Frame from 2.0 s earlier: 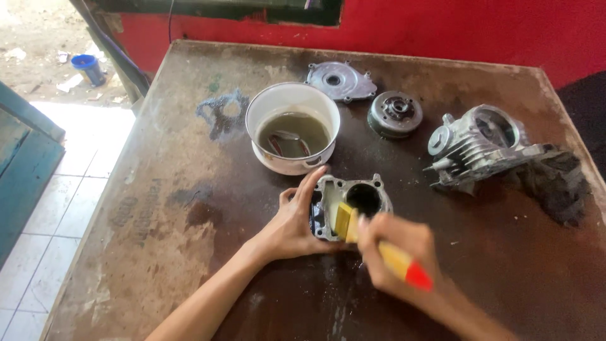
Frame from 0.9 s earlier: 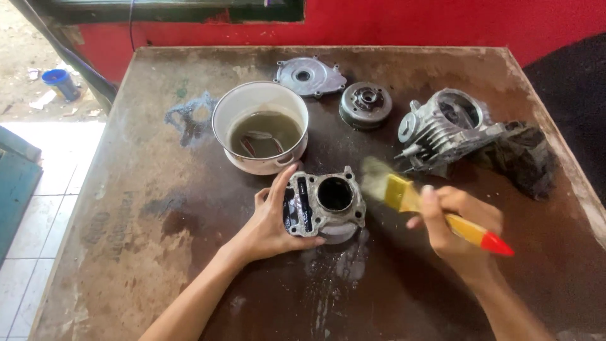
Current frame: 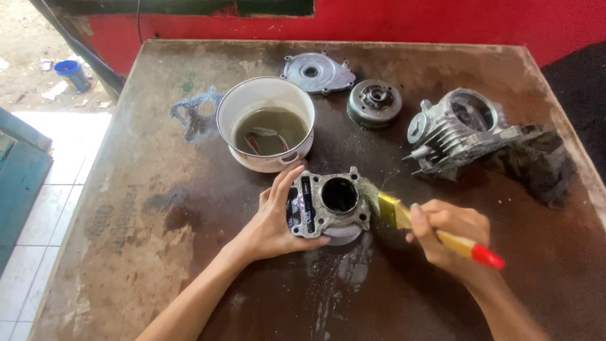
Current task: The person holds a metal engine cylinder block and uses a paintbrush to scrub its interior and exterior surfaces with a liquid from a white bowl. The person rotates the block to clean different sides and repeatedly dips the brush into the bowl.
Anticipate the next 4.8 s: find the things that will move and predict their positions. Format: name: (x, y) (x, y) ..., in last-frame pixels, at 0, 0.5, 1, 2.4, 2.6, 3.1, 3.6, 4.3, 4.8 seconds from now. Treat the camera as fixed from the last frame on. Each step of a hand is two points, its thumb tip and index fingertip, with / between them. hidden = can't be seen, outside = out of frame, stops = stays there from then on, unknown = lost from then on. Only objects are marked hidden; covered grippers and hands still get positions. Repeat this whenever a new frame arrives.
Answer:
yellow paintbrush with red tip: (428, 225) (432, 234) (422, 256) (433, 254) (413, 241) (428, 230) (447, 234) (425, 233) (436, 238)
right hand: (419, 208)/(423, 221) (423, 223)/(430, 242) (407, 243)/(420, 259) (411, 244)/(413, 248) (416, 230)/(415, 241) (422, 213)/(427, 226) (430, 230)/(426, 244) (419, 216)/(421, 223) (427, 225)/(433, 240)

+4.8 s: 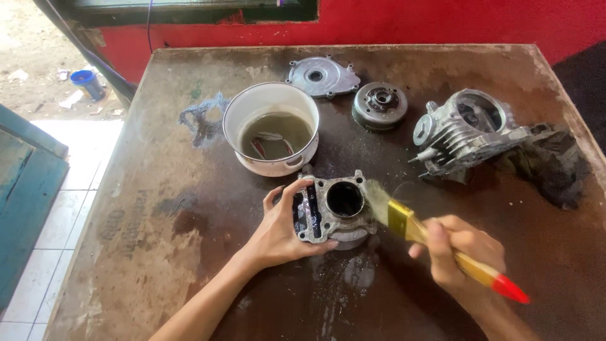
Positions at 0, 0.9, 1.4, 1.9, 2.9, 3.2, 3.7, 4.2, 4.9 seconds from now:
yellow paintbrush with red tip: (441, 243) (414, 274) (402, 284) (433, 266) (425, 260) (442, 251) (431, 274) (449, 256) (429, 244)
left hand: (331, 251)/(306, 178) (327, 249)/(309, 178) (323, 252)/(306, 179) (329, 249)/(309, 177) (326, 251)/(311, 180) (328, 251)/(312, 182) (328, 242)/(309, 191) (322, 218)/(302, 185) (327, 265)/(314, 192)
right hand: (431, 230)/(438, 246) (411, 296)/(407, 283) (411, 298)/(415, 282) (419, 238)/(429, 257) (424, 246)/(424, 261) (440, 234)/(439, 251) (424, 262)/(440, 279) (450, 240)/(458, 245) (425, 227)/(436, 241)

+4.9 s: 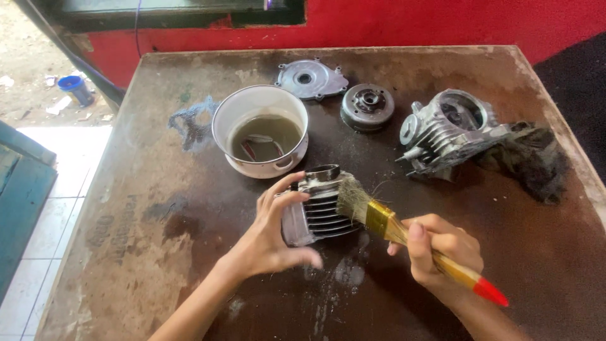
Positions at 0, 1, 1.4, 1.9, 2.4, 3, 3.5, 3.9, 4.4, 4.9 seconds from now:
yellow paintbrush with red tip: (418, 242) (431, 232) (429, 226) (456, 198) (291, 91) (386, 118) (423, 184) (394, 192) (435, 160) (402, 185)
left hand: (319, 266)/(305, 193) (326, 232)/(296, 173) (320, 230)/(295, 173) (321, 229)/(295, 181) (310, 230)/(295, 186) (316, 231)/(296, 184) (323, 237)/(295, 184) (317, 231)/(296, 185) stops
right hand: (413, 225)/(424, 238) (414, 234)/(421, 246) (424, 210)/(438, 221) (441, 175)/(439, 179) (273, 92)/(295, 99) (383, 96)/(383, 120) (407, 165)/(408, 184) (389, 169)/(393, 187) (424, 143)/(427, 163) (398, 166)/(398, 180)

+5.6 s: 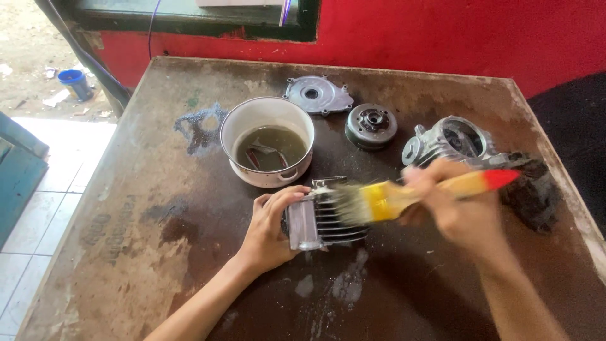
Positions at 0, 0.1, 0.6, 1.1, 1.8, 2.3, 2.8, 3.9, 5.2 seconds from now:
metal engine cylinder block: (326, 217) (327, 216) (326, 215) (328, 213) (323, 227) (331, 247) (334, 250) (330, 254) (222, 236)
yellow paintbrush with red tip: (422, 192) (423, 191) (416, 197) (430, 198) (434, 208) (449, 196) (398, 181) (305, 150) (305, 150)
left hand: (317, 240)/(298, 195) (322, 245)/(299, 192) (323, 245)/(298, 191) (321, 240)/(300, 188) (306, 252)/(297, 203) (294, 273)/(308, 242) (289, 291)/(314, 247) (308, 307)/(310, 223) (203, 285)/(205, 197)
right hand: (409, 177)/(408, 194) (410, 175)/(408, 193) (401, 181)/(402, 197) (413, 178)/(414, 196) (410, 188)/(418, 209) (438, 171)/(441, 193) (405, 155)/(398, 173) (390, 294)/(370, 212) (270, 253)/(271, 214)

